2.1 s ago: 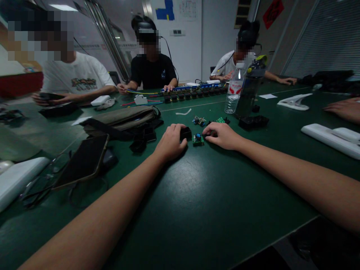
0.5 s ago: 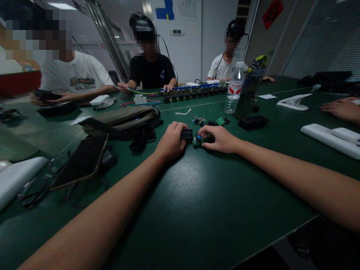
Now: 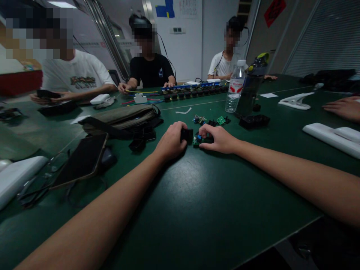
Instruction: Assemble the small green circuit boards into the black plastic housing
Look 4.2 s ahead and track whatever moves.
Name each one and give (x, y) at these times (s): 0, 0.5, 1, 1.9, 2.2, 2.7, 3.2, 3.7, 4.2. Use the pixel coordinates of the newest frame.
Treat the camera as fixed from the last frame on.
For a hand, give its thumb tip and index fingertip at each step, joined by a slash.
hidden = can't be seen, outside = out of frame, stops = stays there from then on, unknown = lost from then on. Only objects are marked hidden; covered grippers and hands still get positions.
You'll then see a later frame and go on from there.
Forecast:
left hand: (183, 141)/(187, 131) (183, 142)/(186, 131) (184, 142)/(186, 131) (184, 142)/(187, 132) (184, 142)/(187, 131) (187, 142)/(188, 132) (190, 143)/(189, 132) (191, 142)/(189, 132) (192, 141)/(188, 132)
right hand: (200, 147)/(200, 138) (198, 144)/(193, 137) (197, 142)/(194, 134) stops

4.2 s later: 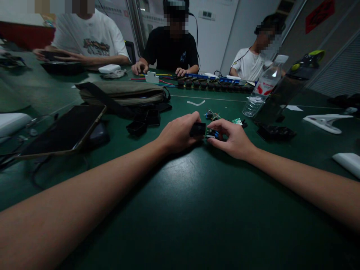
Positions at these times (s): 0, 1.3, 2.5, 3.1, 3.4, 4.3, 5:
left hand: (200, 138)/(199, 127) (198, 136)/(201, 125) (200, 132)/(200, 122) (191, 130)/(201, 120) (194, 133)/(201, 122) (195, 135)/(203, 124) (195, 137)/(204, 127)
right hand: (209, 140)/(207, 130) (209, 145)/(199, 130) (209, 139)/(203, 127) (209, 139)/(205, 128) (211, 136)/(208, 126) (212, 134)/(206, 127) (211, 135)/(207, 131)

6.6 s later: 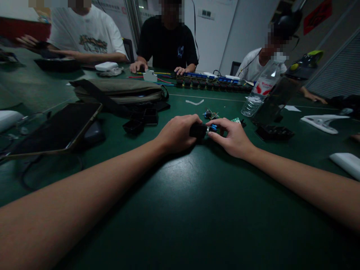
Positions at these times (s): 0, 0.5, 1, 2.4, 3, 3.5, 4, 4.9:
left hand: (194, 136)/(200, 126) (194, 136)/(200, 126) (193, 136)/(201, 126) (195, 133)/(199, 123) (199, 132)/(199, 122) (200, 134)/(202, 123) (201, 134)/(201, 124) (198, 135)/(200, 125)
right hand: (209, 133)/(205, 127) (209, 134)/(205, 127) (209, 134)/(205, 127) (211, 132)/(207, 123) (213, 128)/(207, 119) (214, 126)/(208, 121) (214, 125)/(209, 122) (212, 129)/(211, 133)

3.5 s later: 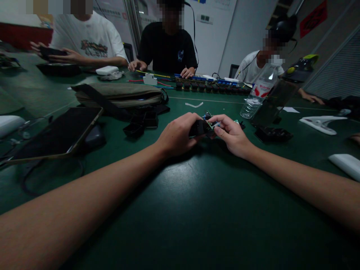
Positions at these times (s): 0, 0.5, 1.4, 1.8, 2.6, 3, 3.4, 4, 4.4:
green circuit board with blue component: (213, 126) (213, 126) (216, 132) (213, 134) (211, 135) (209, 137) stops
right hand: (213, 129)/(207, 124) (214, 128)/(209, 125) (211, 132)/(211, 136) (209, 138)/(206, 132) (208, 139)/(205, 132) (208, 140)/(204, 137) (208, 141)/(204, 134) (209, 142)/(210, 136) (208, 143)/(209, 136)

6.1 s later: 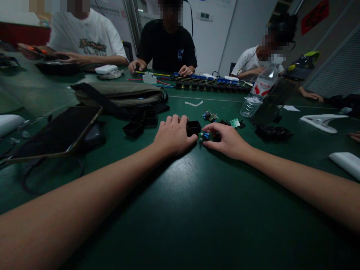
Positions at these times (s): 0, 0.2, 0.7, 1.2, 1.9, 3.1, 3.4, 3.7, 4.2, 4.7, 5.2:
small black plastic cover: hidden hidden hidden hidden hidden hidden (210, 131) (210, 132) (215, 132) (217, 138) (216, 142)
left hand: (195, 135)/(188, 124) (195, 134)/(187, 125) (194, 134)/(192, 124) (192, 135)/(195, 125) (193, 136)/(196, 127) (193, 137)/(193, 128) (193, 137)/(192, 129) stops
right hand: (203, 144)/(202, 134) (202, 142)/(201, 137) (201, 146)/(199, 139) (200, 148)/(200, 137) (203, 147)/(202, 138) (206, 146)/(204, 139) (215, 132)/(211, 130) (210, 137)/(209, 135) (216, 137)/(210, 129) (218, 142)/(209, 140) (217, 148)/(204, 136)

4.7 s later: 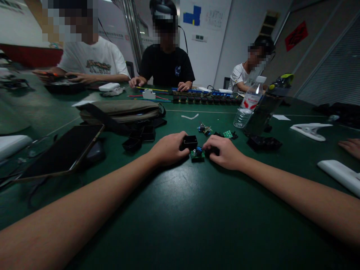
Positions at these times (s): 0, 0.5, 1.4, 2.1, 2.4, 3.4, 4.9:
green circuit board with blue component: (197, 154) (197, 155) (197, 154) (199, 152) (200, 147) (202, 148) (205, 143)
right hand: (212, 154)/(203, 153) (212, 160)/(199, 149) (199, 160)/(199, 153) (202, 158)/(201, 151) (202, 153)/(202, 146) (203, 153)/(200, 146) (204, 150)/(205, 142)

